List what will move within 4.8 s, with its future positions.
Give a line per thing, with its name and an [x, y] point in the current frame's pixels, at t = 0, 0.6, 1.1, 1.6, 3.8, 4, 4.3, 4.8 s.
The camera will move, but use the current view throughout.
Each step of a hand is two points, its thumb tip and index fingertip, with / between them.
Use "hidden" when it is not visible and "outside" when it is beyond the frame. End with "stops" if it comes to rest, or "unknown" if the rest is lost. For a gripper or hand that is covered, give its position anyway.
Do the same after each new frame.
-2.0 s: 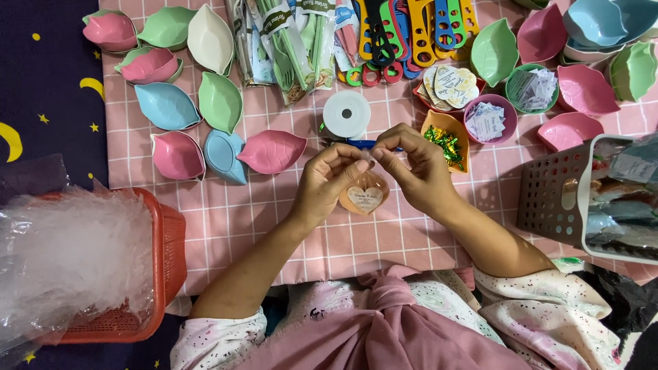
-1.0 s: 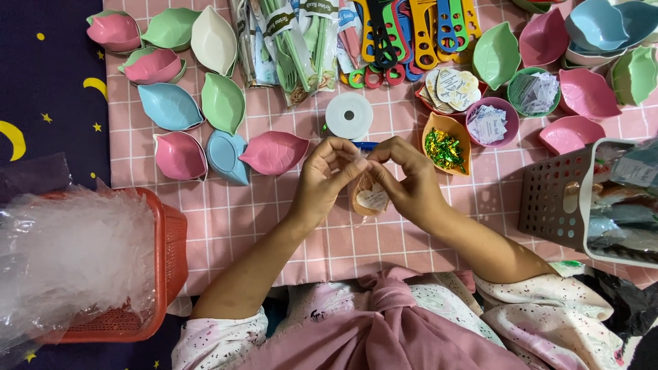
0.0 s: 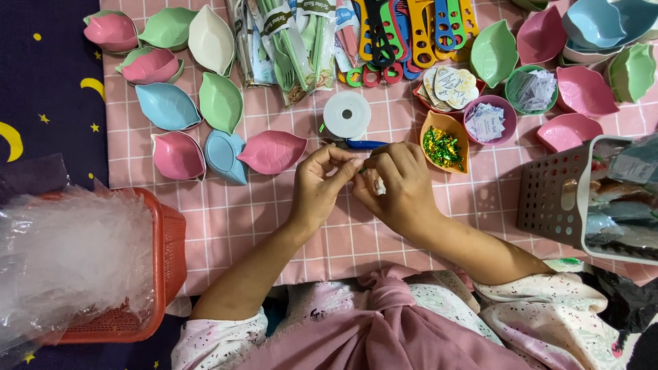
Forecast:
orange leaf dish wrapped in clear bag with heart tag: [372, 185] [363, 192] [362, 190] [362, 196] hidden outside outside outside
left hand: [360, 158]/[357, 157] [354, 158]/[359, 144] [359, 163]/[360, 157] [368, 175]/[366, 160] [435, 222]/[461, 212] [546, 210]/[609, 188] [625, 202]/outside outside

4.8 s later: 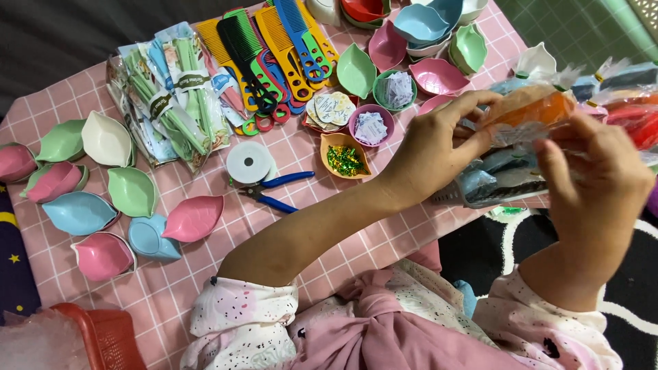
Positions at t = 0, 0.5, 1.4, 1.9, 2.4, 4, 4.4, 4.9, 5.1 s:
orange leaf dish wrapped in clear bag with heart tag: [526, 114] [517, 129] [506, 129] [508, 129] [490, 138] stops
pink leaf-shaped dish: [192, 219] [192, 219] [192, 219] [192, 219] [192, 219] [202, 221] [218, 240] [251, 170] [260, 158]
clear plastic bag: hidden hidden hidden hidden hidden outside [220, 295] [267, 277] [288, 270]
left hand: [498, 134]/[501, 99] [486, 145]/[496, 120] [463, 131]/[474, 120] [469, 132]/[474, 122] [380, 160]/[378, 153] outside [197, 292]/[192, 285] [250, 243]/[248, 243] [280, 234]/[278, 232]
right hand: [544, 135]/[557, 121] [536, 136]/[553, 128] [537, 141]/[540, 132] [548, 132]/[539, 126] [545, 130]/[545, 122] [219, 239]/[211, 236] [204, 236]/[198, 226] [254, 155]/[224, 139] [265, 139]/[238, 123]

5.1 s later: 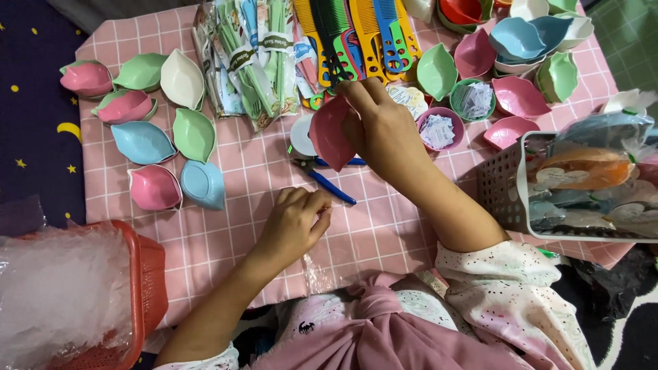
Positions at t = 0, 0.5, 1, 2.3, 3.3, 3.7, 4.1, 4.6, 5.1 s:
pink leaf-shaped dish: [334, 132] [341, 120] [343, 119] [340, 128] [326, 177] [335, 187] [336, 182] [331, 182] [328, 181]
clear plastic bag: [329, 247] [319, 228] [328, 197] [322, 193] [324, 195] [340, 208] [342, 201] [337, 200] [335, 199]
left hand: [330, 210]/[328, 208] [319, 192]/[321, 187] [326, 148]/[325, 145] [325, 143]/[321, 140] [311, 138]/[305, 110] [327, 169]/[337, 166] [329, 165]/[335, 150] [323, 164]/[331, 151] [320, 162]/[328, 150]
right hand: [352, 112]/[334, 91] [369, 91]/[358, 74] [367, 91]/[355, 75] [352, 96]/[342, 85] [340, 142]/[340, 136] [344, 144]/[340, 145] [463, 82]/[462, 78] [475, 94]/[483, 92] [494, 94]/[483, 102]

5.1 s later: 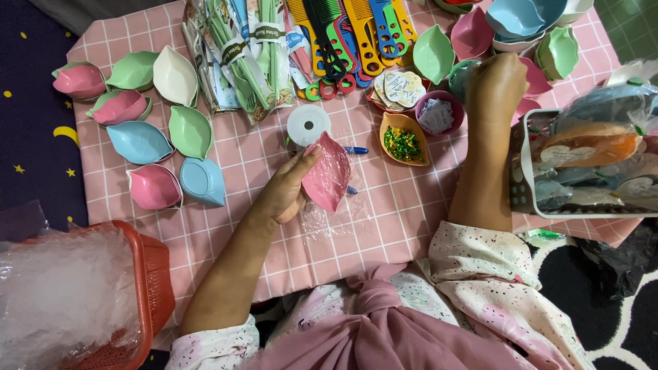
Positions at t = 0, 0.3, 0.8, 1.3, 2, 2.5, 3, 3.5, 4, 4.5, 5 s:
pink leaf-shaped dish: [326, 173] [329, 175] [331, 176] [335, 185] [331, 190] [326, 184] [329, 170] [324, 176] [320, 182] [326, 175] [323, 164]
clear plastic bag: [333, 190] [333, 190] [332, 194] [335, 198] [332, 199] [327, 190] [331, 175] [327, 174] [321, 177] [330, 163] [322, 151]
small white printed paper label: hidden [461, 47] [343, 132] [334, 162] [329, 182] [325, 183] [333, 169] [327, 180] [315, 184] [315, 177] [314, 165]
left hand: [316, 154]/[324, 141] [309, 149]/[321, 132] [313, 150]/[327, 135] [322, 153]/[336, 139] [321, 155]/[340, 142] [299, 145]/[310, 113] [311, 146]/[322, 136] [302, 143]/[312, 132] [299, 142]/[319, 134] [334, 135]/[341, 131] [311, 106]/[335, 108]
right hand: [490, 75]/[478, 84] [468, 48]/[462, 55] [358, 129]/[351, 121] [340, 154]/[332, 152] [339, 174]/[337, 167] [340, 156]/[335, 136] [338, 142]/[341, 119] [331, 133]/[334, 122] [348, 126]/[348, 106] [339, 118]/[327, 116] [339, 91]/[327, 102]

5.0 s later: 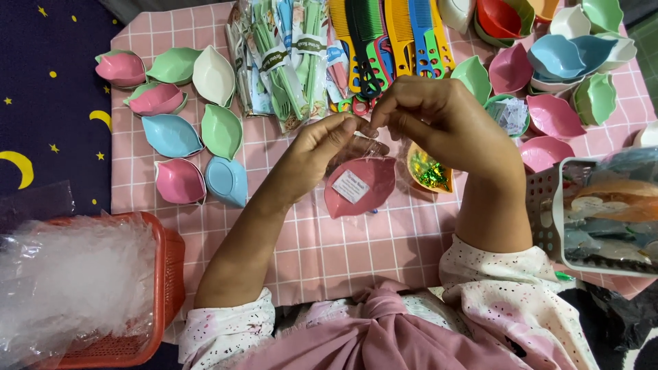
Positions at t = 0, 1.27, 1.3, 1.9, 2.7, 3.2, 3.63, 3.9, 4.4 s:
pink leaf-shaped dish: [360, 186] [358, 191] [358, 191] [362, 173] [363, 158] [364, 158] [356, 155] [355, 159] [353, 160]
clear plastic bag: [361, 173] [360, 178] [360, 178] [365, 165] [365, 153] [365, 151] [356, 150] stops
small white printed paper label: [351, 186] [353, 190] [353, 190] [352, 177] hidden hidden [352, 158] [350, 167] [348, 167]
left hand: [358, 129]/[378, 132] [361, 147]/[370, 137] [362, 148]/[370, 138] [367, 140]/[368, 133] [359, 137]/[361, 124] [356, 130]/[360, 119] [341, 121]/[340, 124] [342, 123]/[342, 129] [345, 127]/[344, 127]
right hand: [387, 117]/[374, 126] [372, 142]/[368, 135] [372, 142]/[369, 134] [376, 120]/[368, 120] [368, 130]/[359, 123] [371, 129]/[370, 114] [360, 128]/[361, 128] [357, 132]/[352, 130] [356, 127]/[344, 126]

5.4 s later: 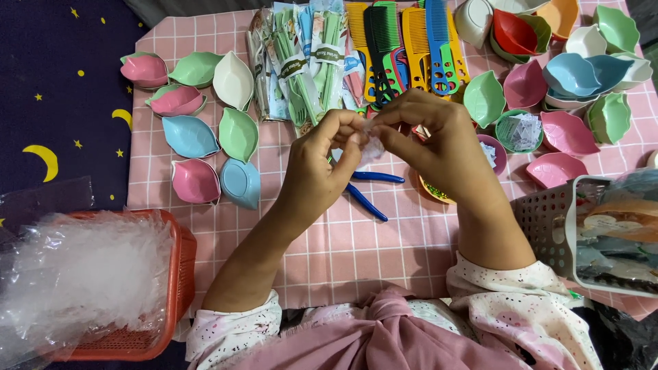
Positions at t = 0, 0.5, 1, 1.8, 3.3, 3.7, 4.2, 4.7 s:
pink leaf-shaped dish: [368, 150] [353, 174] [350, 198] [367, 193] [303, 202] [308, 210] [297, 214] [287, 213]
clear plastic bag: [368, 145] [355, 170] [353, 192] [368, 189] [305, 199] [310, 207] [300, 211] [289, 210]
small white printed paper label: [370, 152] [342, 183] [337, 209] [361, 207] hidden [313, 214] [296, 227] [288, 225]
blue-handled cutting pliers: [357, 184] [357, 184] [357, 184] [357, 184] [354, 189] [372, 208] [352, 196] [362, 181]
white spool of green twist tie: [351, 141] [351, 141] [351, 141] [351, 141] [351, 141] [361, 156] [357, 160] [345, 151]
left hand: [360, 139]/[366, 129] [364, 149]/[365, 128] [367, 157]/[378, 143] [373, 157]/[385, 153] [331, 165]/[333, 165] [338, 178]/[342, 178] [325, 178]/[329, 177] [313, 176]/[317, 173]
right hand: [375, 131]/[369, 130] [379, 146]/[374, 147] [377, 154]/[364, 137] [385, 144]/[370, 138] [368, 220]/[371, 177] [380, 235]/[383, 191] [361, 215]/[349, 205] [369, 200]/[357, 188]

